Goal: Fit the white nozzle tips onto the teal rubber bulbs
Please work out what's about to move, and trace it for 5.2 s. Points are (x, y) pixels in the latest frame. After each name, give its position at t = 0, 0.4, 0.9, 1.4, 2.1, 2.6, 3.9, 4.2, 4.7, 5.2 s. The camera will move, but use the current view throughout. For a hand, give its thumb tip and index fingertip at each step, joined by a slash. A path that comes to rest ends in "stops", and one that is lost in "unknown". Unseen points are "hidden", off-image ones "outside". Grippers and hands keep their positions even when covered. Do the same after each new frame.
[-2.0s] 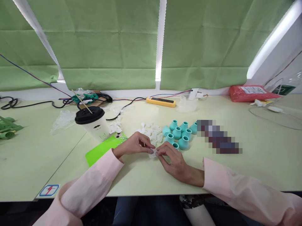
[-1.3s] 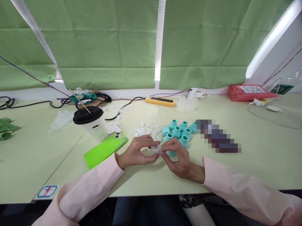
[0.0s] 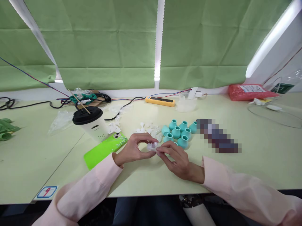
teal rubber bulb: (175, 145) (175, 146) (175, 147) (175, 148) (165, 153) (165, 145) (165, 148) (164, 148) (178, 136) (183, 134)
clear plastic connector: (152, 147) (153, 146) (153, 148) (150, 138) (150, 139) (146, 136) (151, 144) (151, 145) (164, 132) (172, 129)
left hand: (155, 153)/(160, 144) (155, 153)/(160, 143) (157, 155)/(161, 146) (153, 142)/(154, 133) (154, 142)/(153, 137) (149, 140)/(150, 136) (154, 150)/(156, 142) (153, 149)/(158, 144) (154, 146)/(154, 136) (167, 143)/(168, 132)
right hand: (160, 153)/(156, 151) (161, 153)/(156, 151) (161, 154)/(157, 152) (166, 145)/(169, 143) (165, 159)/(167, 150) (162, 151)/(159, 143) (158, 153)/(160, 143) (158, 154)/(158, 143) (168, 138)/(169, 132) (174, 133)/(176, 127)

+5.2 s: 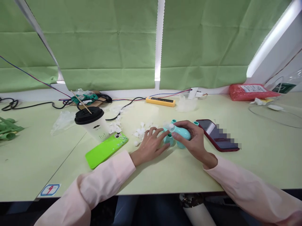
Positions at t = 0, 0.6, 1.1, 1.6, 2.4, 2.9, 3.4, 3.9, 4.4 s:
teal rubber bulb: (182, 134) (181, 134) (174, 141) (173, 142) (170, 145) stops
clear plastic connector: (172, 128) (169, 129) (160, 136) (159, 138) (157, 141) (155, 144) (155, 142) (157, 139) (156, 139)
white nozzle tip: hidden hidden (153, 133) (151, 134) (149, 139) (148, 143) (149, 141) (151, 134) (150, 135)
left hand: (166, 143)/(168, 131) (149, 140)/(149, 135) (153, 137)/(154, 132) (154, 139)/(151, 133) (152, 145)/(155, 138) (151, 148)/(152, 145) (152, 146)/(155, 139) (154, 137)/(155, 133) (154, 137)/(155, 134)
right hand: (173, 133)/(175, 126) (172, 135)/(174, 129) (165, 143)/(166, 136) (165, 143)/(165, 137) (163, 148)/(162, 140) (162, 150)/(158, 142) (160, 148)/(159, 141) (161, 146)/(163, 139) (160, 146)/(162, 140)

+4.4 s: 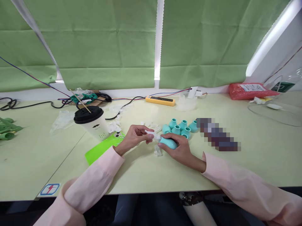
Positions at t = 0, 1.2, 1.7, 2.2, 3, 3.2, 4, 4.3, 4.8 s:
teal rubber bulb: (168, 143) (171, 142) (170, 137) (135, 116) (135, 119) stops
clear plastic connector: (157, 137) (159, 136) (161, 131) (134, 109) (134, 112) stops
white nozzle tip: (151, 134) (152, 133) (154, 127) (133, 105) (133, 108) stops
left hand: (154, 136)/(155, 133) (152, 134)/(156, 131) (158, 131)/(159, 127) (135, 111)/(133, 104) (152, 139)/(155, 132) (153, 139)/(155, 136) (156, 138)/(155, 139) (155, 136)/(156, 134) (154, 136)/(157, 133)
right hand: (160, 145)/(162, 139) (162, 143)/(164, 138) (165, 139)/(166, 131) (171, 139)/(172, 132) (165, 142)/(157, 136) (167, 140)/(158, 136) (162, 140)/(161, 142) (161, 142)/(160, 143) (161, 144)/(161, 143)

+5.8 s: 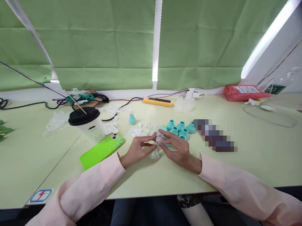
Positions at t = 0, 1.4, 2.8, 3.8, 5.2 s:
clear plastic connector: (159, 137) (150, 138) (153, 144) (156, 137) (155, 141)
left hand: (157, 146)/(159, 135) (151, 143)/(149, 139) (153, 148)/(155, 137) (139, 131)/(139, 130) (149, 141)/(149, 140)
right hand: (161, 144)/(162, 145) (162, 143)/(163, 137) (157, 149)/(157, 143) (159, 142)/(160, 139) (159, 148)/(157, 140)

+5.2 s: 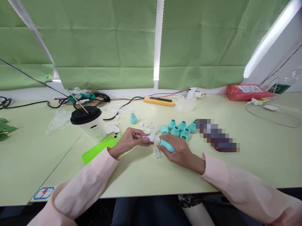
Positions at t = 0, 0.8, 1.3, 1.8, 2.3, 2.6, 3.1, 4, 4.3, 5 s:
teal rubber bulb: (167, 146) (167, 146) (169, 144) (147, 111) (147, 116) stops
clear plastic connector: (157, 141) (155, 145) (158, 141) (143, 105) (145, 107) (145, 108) stops
clear plastic connector: (158, 153) (158, 153) (158, 153) (158, 153) (158, 153) (159, 152) (165, 151) (159, 146) (159, 145) (157, 144)
white nozzle tip: (149, 138) (149, 144) (150, 139) (141, 102) (143, 103) (144, 104) stops
left hand: (150, 140)/(151, 139) (149, 148)/(153, 142) (152, 146)/(153, 137) (145, 108)/(143, 102) (145, 110)/(148, 102) (147, 111)/(149, 102) (139, 141)/(143, 144) (155, 147)/(158, 143) (155, 146)/(158, 144) (157, 151)/(160, 140)
right hand: (161, 147)/(158, 140) (159, 150)/(158, 145) (158, 147)/(157, 142) (157, 154)/(156, 139) (155, 157)/(153, 149) (157, 156)/(154, 147) (159, 151)/(153, 149) (158, 146)/(158, 142) (159, 144)/(159, 142) (161, 141)/(161, 142)

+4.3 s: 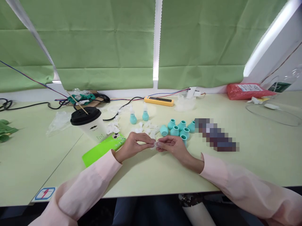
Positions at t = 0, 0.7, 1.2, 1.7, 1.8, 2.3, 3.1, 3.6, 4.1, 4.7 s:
teal rubber bulb: (183, 140) (183, 140) (181, 140) (180, 140) (181, 141) (165, 151) (166, 143) (166, 147) (166, 146) (166, 142)
clear plastic connector: (158, 145) (156, 144) (155, 142) (149, 135) (149, 136) (151, 133) (152, 139) (153, 143) (153, 144) (155, 137)
left hand: (154, 146)/(157, 144) (156, 151)/(159, 140) (155, 147)/(156, 139) (152, 139)/(152, 131) (151, 138)/(151, 128) (152, 138)/(151, 129) (151, 138)/(152, 137) (154, 144)/(154, 142) (155, 148)/(155, 142) (146, 133)/(151, 127)
right hand: (158, 144)/(158, 142) (160, 141)/(160, 142) (160, 142)/(160, 140) (176, 142)/(185, 139) (181, 144)/(184, 140) (166, 158)/(162, 148) (165, 147)/(163, 142) (163, 149)/(162, 146) (160, 155)/(160, 149) (159, 145)/(160, 145)

